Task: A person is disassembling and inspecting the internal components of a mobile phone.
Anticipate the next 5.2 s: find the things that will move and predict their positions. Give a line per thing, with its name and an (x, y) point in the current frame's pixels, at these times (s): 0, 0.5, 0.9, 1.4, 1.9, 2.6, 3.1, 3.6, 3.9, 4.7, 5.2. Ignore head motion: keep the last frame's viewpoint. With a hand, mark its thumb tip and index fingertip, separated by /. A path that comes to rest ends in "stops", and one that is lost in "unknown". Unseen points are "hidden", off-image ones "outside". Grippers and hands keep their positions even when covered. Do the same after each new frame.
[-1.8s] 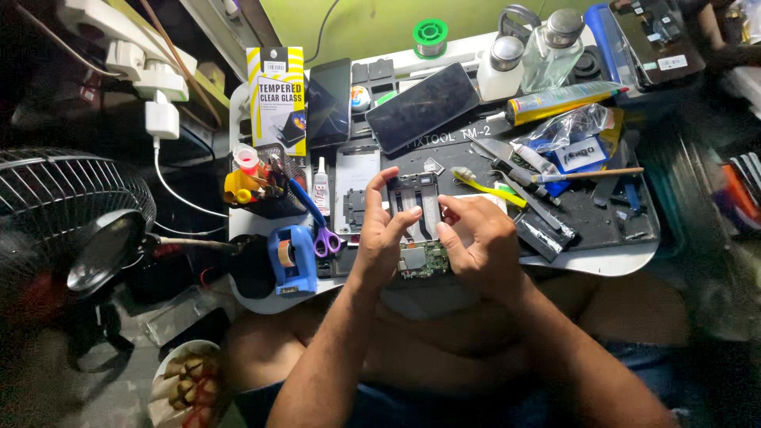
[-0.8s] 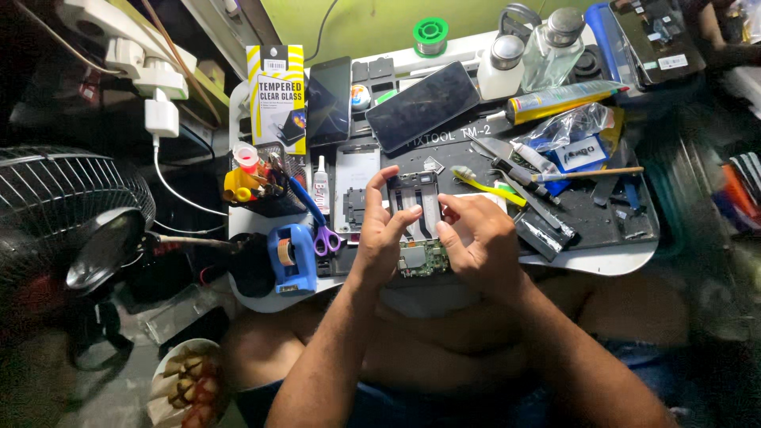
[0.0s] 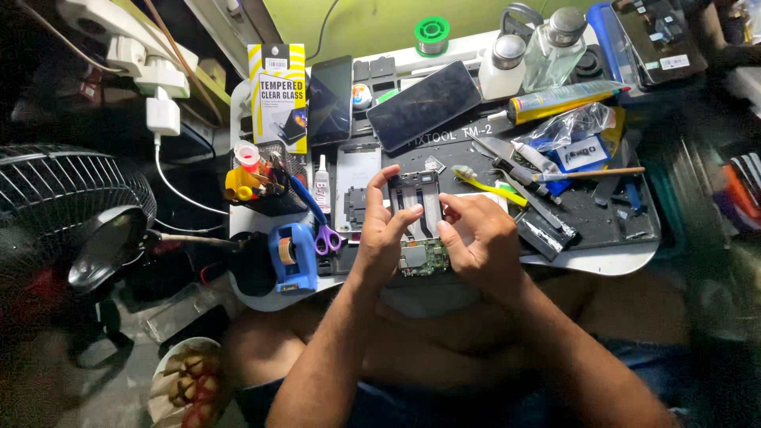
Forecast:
opened phone chassis with green circuit board: (420, 224) (419, 224) (419, 225) (419, 225) (333, 226) (350, 233) (391, 222) (393, 217) (389, 213) (382, 211) (424, 208)
black motherboard cover plate: (354, 207) (354, 207) (354, 207) (354, 207) (370, 196) (393, 181) (477, 196) (466, 212) (465, 216) (465, 218) (482, 213)
left hand: (421, 210)/(400, 168) (422, 210)/(401, 170) (420, 210)/(397, 169) (423, 213)/(400, 168) (322, 204)/(302, 162) (301, 205)/(314, 170) (376, 238)/(348, 173) (394, 241)/(345, 170) (394, 232)/(335, 169) (403, 218)/(337, 180) (335, 248)/(363, 187)
right hand: (439, 219)/(438, 197) (439, 220)/(440, 198) (441, 219)/(440, 196) (449, 209)/(443, 195) (391, 210)/(383, 187) (410, 171)/(408, 163) (475, 202)/(477, 184) (470, 221)/(465, 216) (466, 220)/(458, 213) (494, 229)/(475, 200) (476, 187)/(475, 186)

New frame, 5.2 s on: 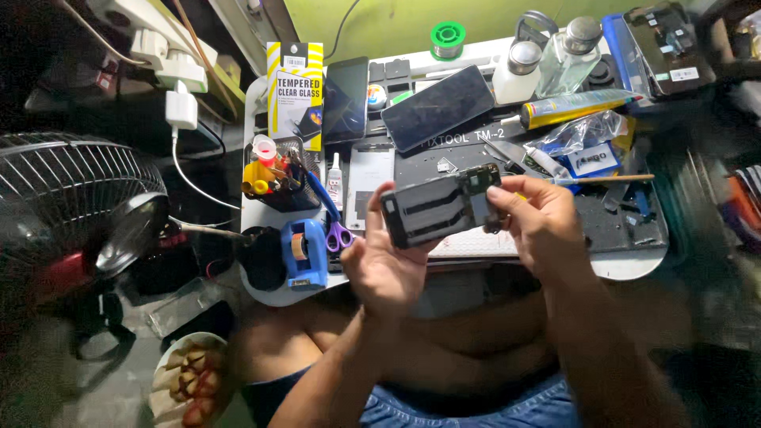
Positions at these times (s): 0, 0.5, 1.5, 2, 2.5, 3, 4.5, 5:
opened phone chassis with green circuit board: (441, 207) (449, 250) (450, 243) (448, 245) (448, 246) (449, 245) (448, 247) (447, 251)
black motherboard cover plate: (498, 214) (487, 188) (458, 204) (485, 212) (491, 217) (468, 203) (449, 214) (448, 216)
left hand: (353, 243)/(381, 184) (451, 244)/(451, 214) (430, 255)/(432, 187) (424, 252)/(433, 182) (431, 219)/(449, 187) (433, 215)/(450, 185) (428, 216)/(438, 185) (435, 221)/(439, 180)
right hand: (492, 189)/(490, 187) (491, 182)/(488, 174) (470, 209)/(470, 186) (497, 210)/(502, 172) (490, 211)/(488, 184) (470, 227)/(477, 182) (461, 235)/(470, 185) (474, 232)/(470, 193)

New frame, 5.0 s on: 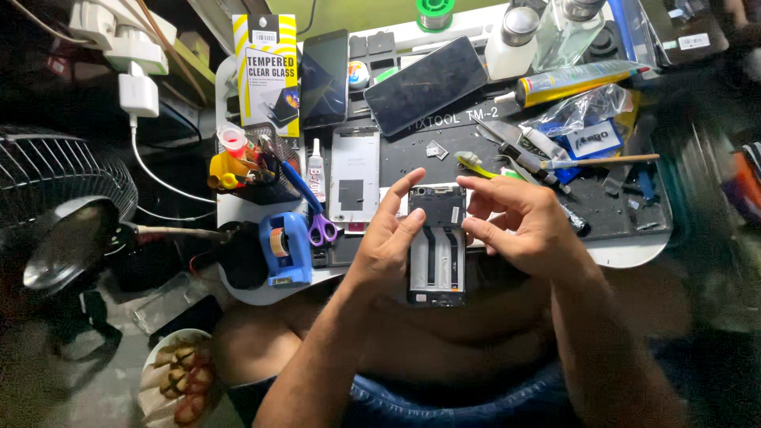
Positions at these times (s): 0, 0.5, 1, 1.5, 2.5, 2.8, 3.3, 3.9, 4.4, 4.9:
opened phone chassis with green circuit board: (436, 246) (437, 249) (434, 251) (434, 252) (443, 252) (448, 252) (462, 264) (473, 267) (477, 279) (476, 281)
black motherboard cover plate: (436, 209) (436, 211) (431, 212) (430, 213) (448, 223) (453, 230) (465, 242) (474, 250) (475, 259) (472, 256)
left hand: (422, 215)/(426, 168) (442, 220)/(431, 171) (439, 225)/(425, 188) (441, 226)/(423, 186) (452, 230)/(457, 222) (436, 230)/(445, 226) (447, 237)/(446, 213) (442, 244)/(441, 231) (434, 238)/(448, 235) (437, 229)/(447, 237)
right hand: (465, 224)/(460, 181) (464, 231)/(459, 185) (457, 234)/(449, 186) (453, 235)/(451, 186) (471, 213)/(463, 217) (469, 224)/(461, 223) (468, 237)/(469, 236) (473, 247)/(475, 245) (479, 252)/(475, 253) (478, 246)/(471, 247)

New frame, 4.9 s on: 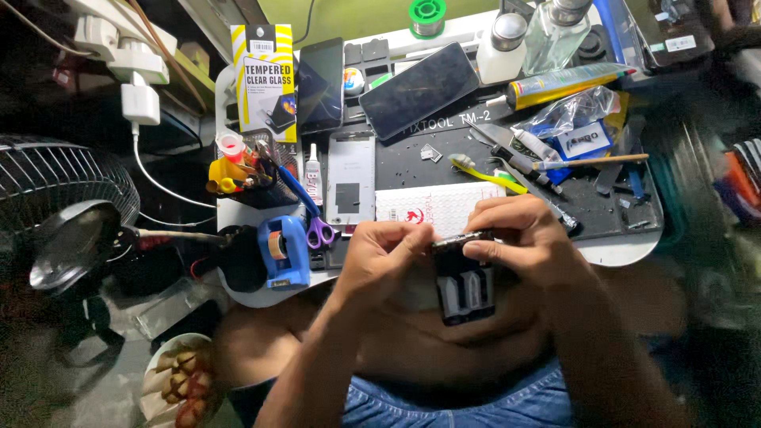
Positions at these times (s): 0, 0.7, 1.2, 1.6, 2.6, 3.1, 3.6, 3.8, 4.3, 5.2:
opened phone chassis with green circuit board: (465, 278) (442, 268) (430, 274) (430, 255) (431, 249) (427, 241) (426, 237) (429, 234) (428, 234) (441, 236)
black motherboard cover plate: (461, 254) (439, 232) (422, 231) (399, 232) (398, 227) (393, 223) (392, 221) (395, 223) (396, 230) (411, 235)
gray precision screwdriver with black cap: (518, 163) (518, 163) (518, 163) hidden hidden (517, 163) (532, 127) (526, 117) (439, 141) (460, 133)
yellow toothbrush: (487, 176) (487, 176) (487, 176) (487, 176) (486, 145) (443, 163) stops
left hand: (428, 229)/(438, 237) (434, 235)/(432, 243) (434, 238)/(429, 240) (424, 243)/(407, 241) (414, 242)/(423, 207) (411, 234)/(418, 201) (407, 231)/(410, 199) (412, 227)/(409, 196) (411, 239)/(404, 205) (414, 252)/(419, 208)
right hand: (467, 244)/(460, 246) (460, 209)/(451, 223) (444, 225)/(449, 248) (504, 166)/(499, 154) (495, 154)/(495, 142) (523, 174)/(517, 162) (527, 145)/(527, 127) (511, 130)/(510, 125) (422, 155)/(437, 139) (444, 142)/(453, 130)

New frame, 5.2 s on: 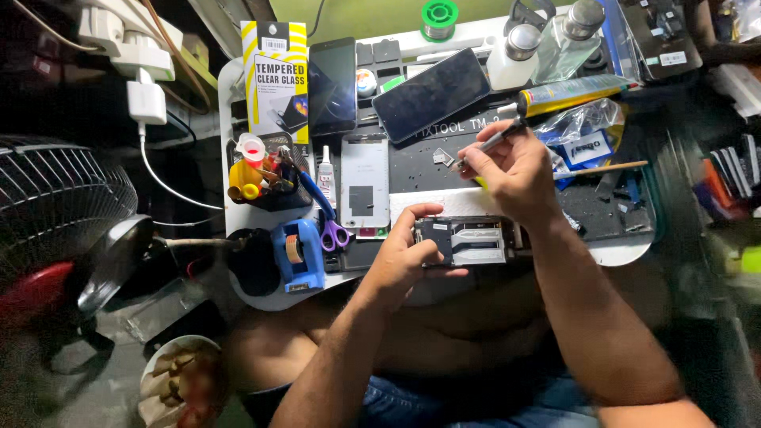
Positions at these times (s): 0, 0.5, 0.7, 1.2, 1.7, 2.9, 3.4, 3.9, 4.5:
gray precision screwdriver with black cap: (489, 143) (494, 168) (492, 176) (499, 194) (498, 196) (492, 194) (483, 197) (469, 199) (458, 209)
left hand: (437, 255)/(440, 212) (438, 221)/(447, 209) (434, 214)/(446, 211) (445, 221)/(449, 219) (447, 227)/(449, 227) (449, 239)/(445, 200) (441, 234)/(438, 203) (438, 233)/(434, 206) (439, 236)/(434, 209)
right hand: (470, 150)/(479, 138) (476, 171)/(485, 163) (467, 184)/(480, 172) (466, 203)/(486, 191) (469, 206)/(481, 194) (468, 202)/(480, 191) (459, 206)/(471, 195) (450, 204)/(453, 195) (450, 212)/(435, 198)

